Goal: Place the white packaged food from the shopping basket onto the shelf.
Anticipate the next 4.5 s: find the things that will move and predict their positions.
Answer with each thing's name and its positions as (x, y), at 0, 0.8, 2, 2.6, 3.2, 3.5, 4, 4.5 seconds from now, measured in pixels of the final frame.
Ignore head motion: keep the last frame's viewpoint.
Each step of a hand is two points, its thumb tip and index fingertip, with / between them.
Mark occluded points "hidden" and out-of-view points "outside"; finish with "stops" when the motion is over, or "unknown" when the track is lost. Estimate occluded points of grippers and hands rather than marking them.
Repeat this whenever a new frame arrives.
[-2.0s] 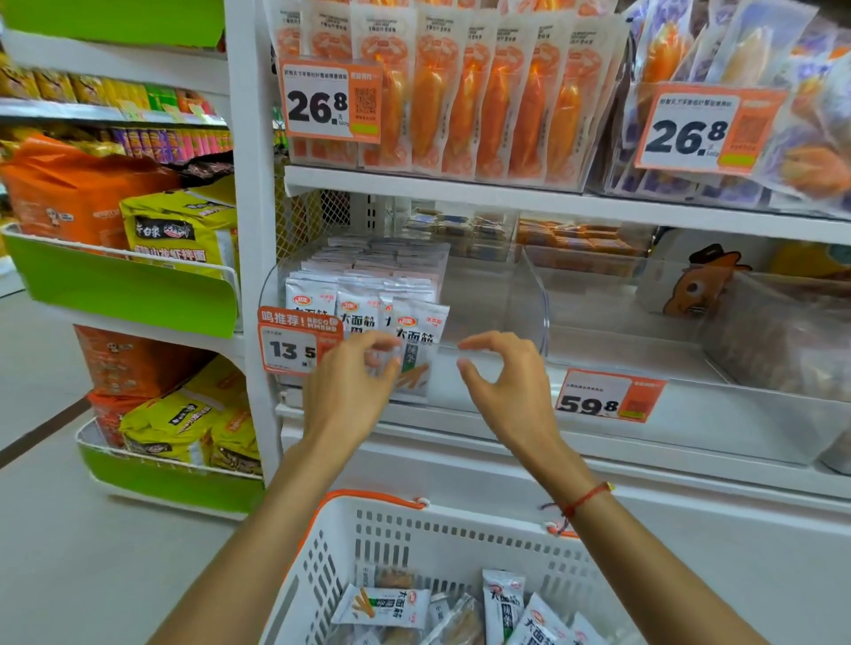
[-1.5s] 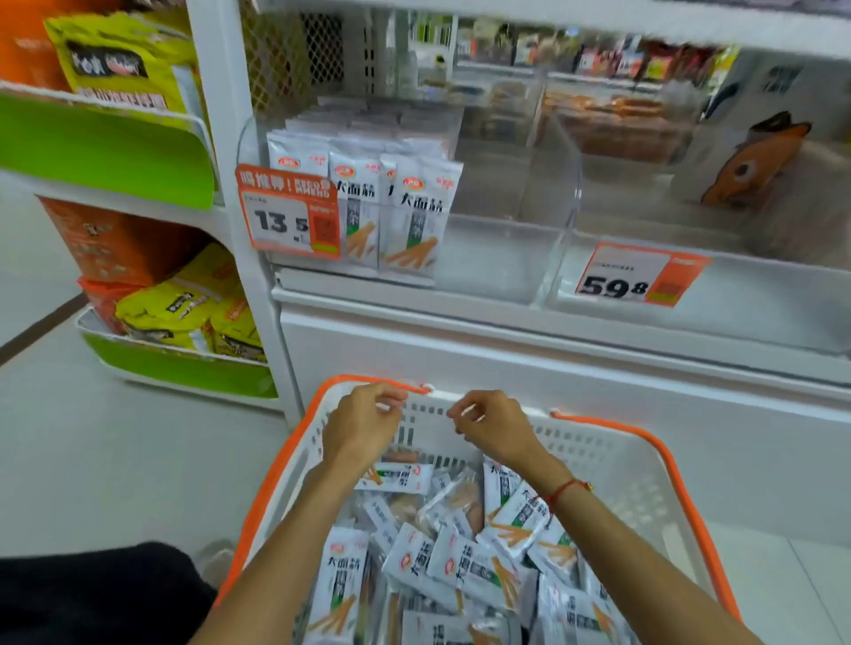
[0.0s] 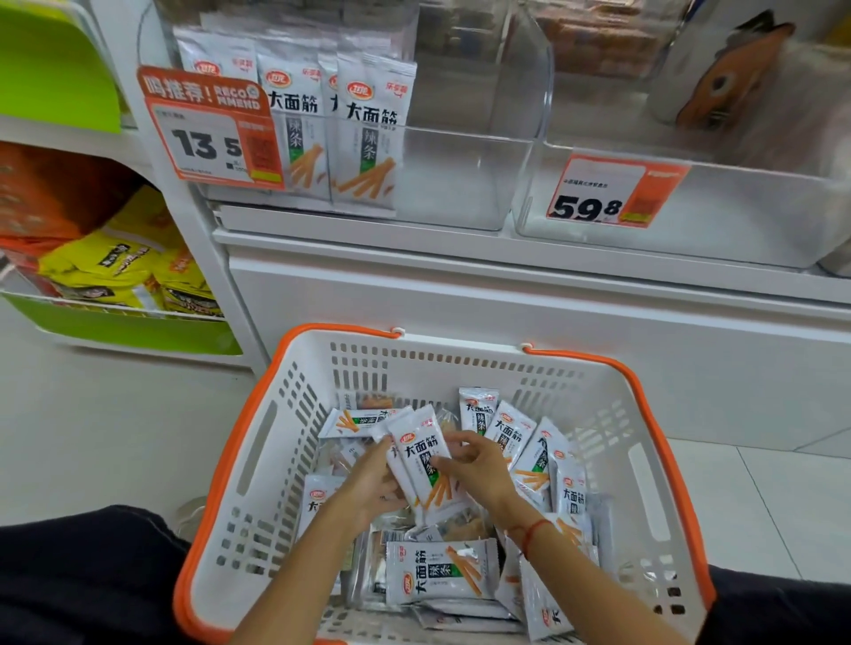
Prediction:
stack of white snack packets: (423, 459) (409, 439) (409, 434) (398, 433) (414, 415) (412, 403) (439, 259) outside
left hand: (395, 434)/(413, 447) (396, 434)/(411, 431) (405, 435)/(422, 437) (396, 436)/(410, 437) (387, 413)/(414, 414) (401, 404)/(422, 411) (421, 274)/(438, 248) (464, 10)/outside
right hand: (431, 460)/(439, 442) (499, 459)/(524, 457) (417, 431)/(422, 429) (460, 431)/(467, 427) (419, 413)/(426, 400) (414, 400)/(443, 382) (439, 286)/(439, 237) (479, 51)/outside

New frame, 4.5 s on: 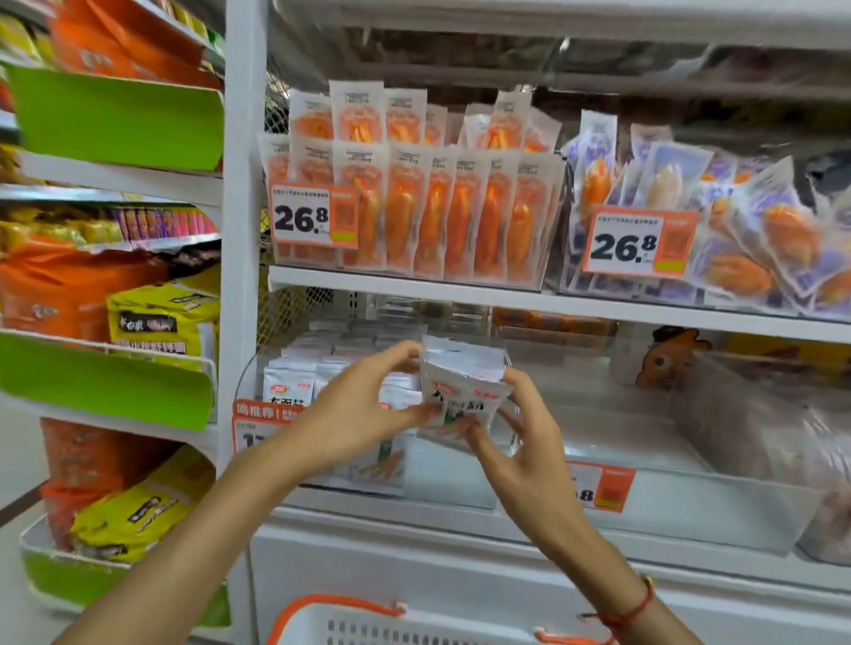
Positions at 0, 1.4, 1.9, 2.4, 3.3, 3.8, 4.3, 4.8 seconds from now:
stack of white snack packets: (463, 392) (444, 371) (447, 368) (447, 366) (442, 365) stops
left hand: (449, 409)/(450, 361) (434, 352)/(424, 322) (431, 344)/(430, 324) (429, 338)/(426, 340) (432, 343)/(434, 341) (424, 342)/(434, 336) (423, 416)/(438, 411) outside
right hand: (461, 419)/(467, 370) (440, 366)/(441, 367) (440, 366)/(471, 342) (431, 394)/(438, 384) (433, 386)/(441, 362) (438, 400)/(438, 376) (471, 452)/(452, 454) outside

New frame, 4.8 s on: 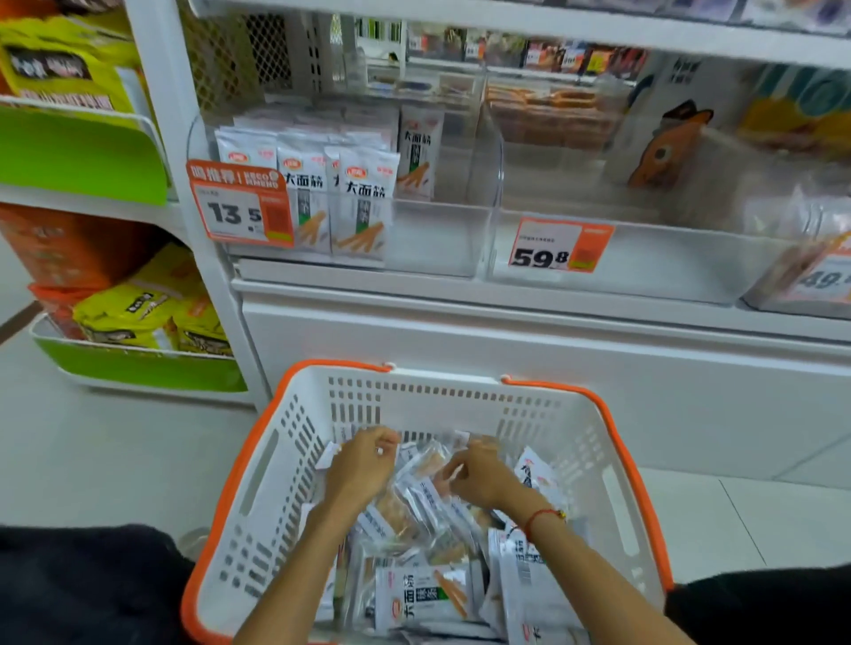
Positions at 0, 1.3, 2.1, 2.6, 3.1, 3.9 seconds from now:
stack of white snack packets: (428, 594) (402, 493) (409, 474) (373, 475) (364, 463) (392, 465)
left hand: (392, 442)/(403, 439) (396, 486)/(401, 487) (388, 475)/(399, 470) (372, 471)/(355, 458) (359, 464)/(362, 457) (393, 456)/(392, 466)
right hand: (454, 482)/(441, 479) (411, 532)/(422, 527) (437, 460)/(436, 462) (440, 558)/(431, 544) (442, 584)/(445, 596) (411, 463)/(413, 465)

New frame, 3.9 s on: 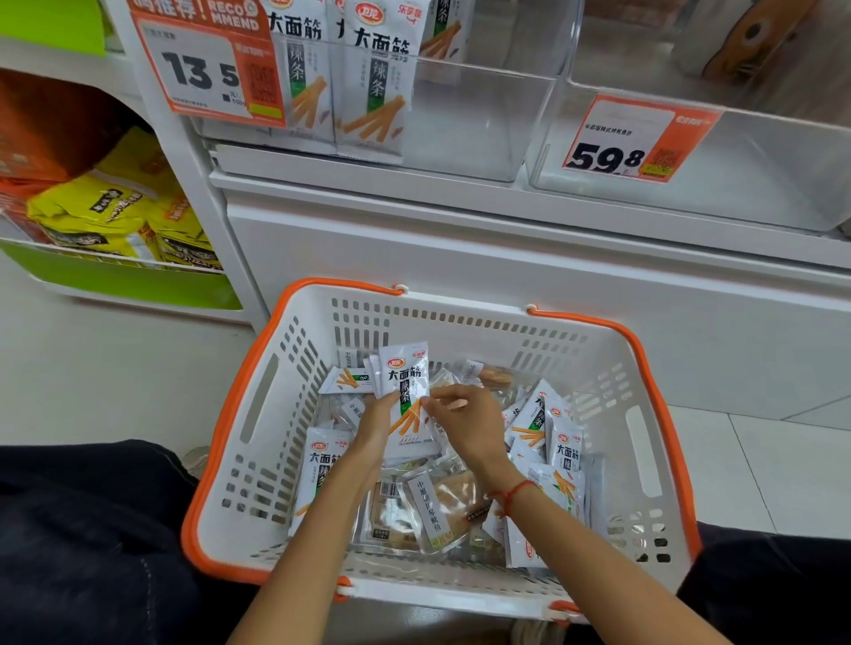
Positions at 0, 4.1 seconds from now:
stack of white snack packets: (406, 399) (451, 4)
left hand: (404, 387)/(401, 395) outside
right hand: (425, 395)/(426, 397) (452, 75)/(448, 50)

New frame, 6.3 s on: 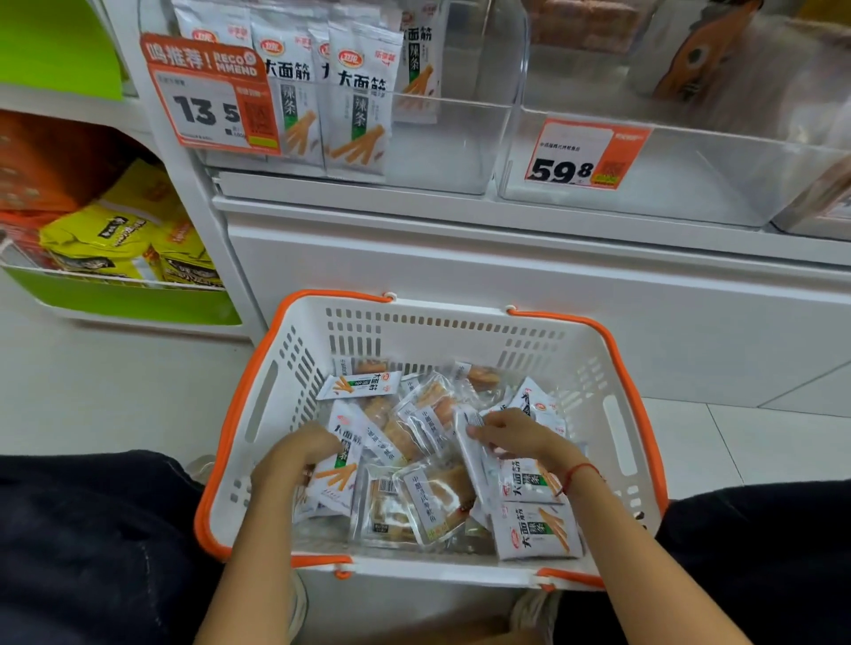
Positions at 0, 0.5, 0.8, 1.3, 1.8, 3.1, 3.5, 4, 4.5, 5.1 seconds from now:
stack of white snack packets: (339, 459) (400, 423) (382, 413) (404, 395) (394, 411) (413, 314) (420, 163) outside (460, 8) (423, 75)
left hand: (339, 449)/(339, 455) (378, 409)/(398, 417) (376, 400)/(388, 401) (400, 387)/(404, 381) (388, 405)/(398, 399) (407, 315)/(412, 296) (406, 170)/(406, 137) outside (436, 10)/outside outside
right hand: (467, 430)/(498, 437) (422, 401)/(416, 385) (431, 446)/(382, 425) (418, 412)/(420, 398) (525, 489)/(526, 461) (417, 313)/(416, 297) (429, 186)/(424, 128) (454, 7)/outside (458, 26)/outside (422, 65)/(443, 53)

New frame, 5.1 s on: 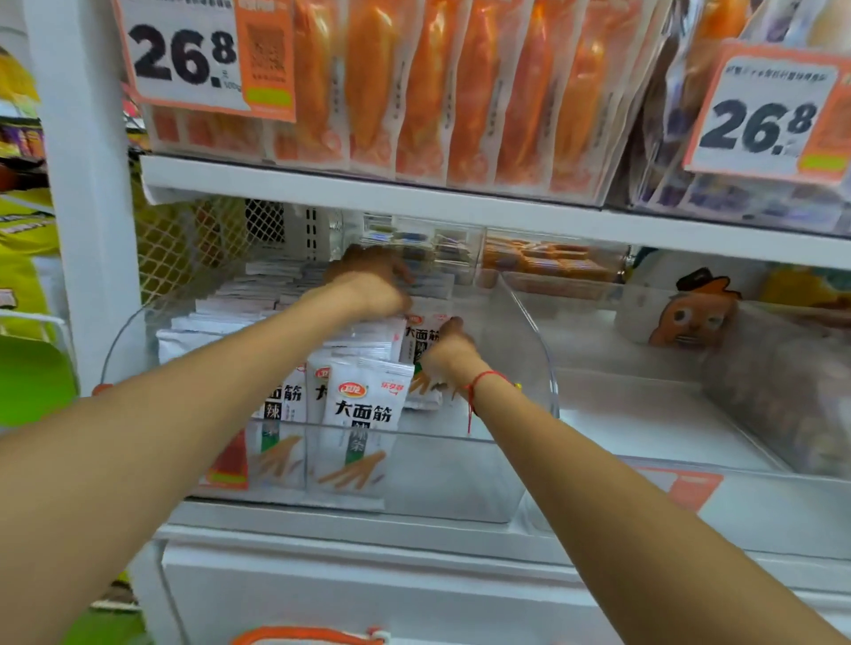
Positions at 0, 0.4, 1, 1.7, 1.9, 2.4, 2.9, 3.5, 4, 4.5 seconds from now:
left hand: (411, 297)/(416, 280) (433, 314)/(420, 290) (426, 299)/(413, 298) (413, 311)/(425, 290) (385, 321)/(411, 296) outside outside outside outside outside
right hand: (426, 348)/(446, 333) (432, 340)/(457, 321) (437, 388)/(417, 387) (436, 398)/(418, 361) (458, 402)/(426, 379) outside outside outside outside outside

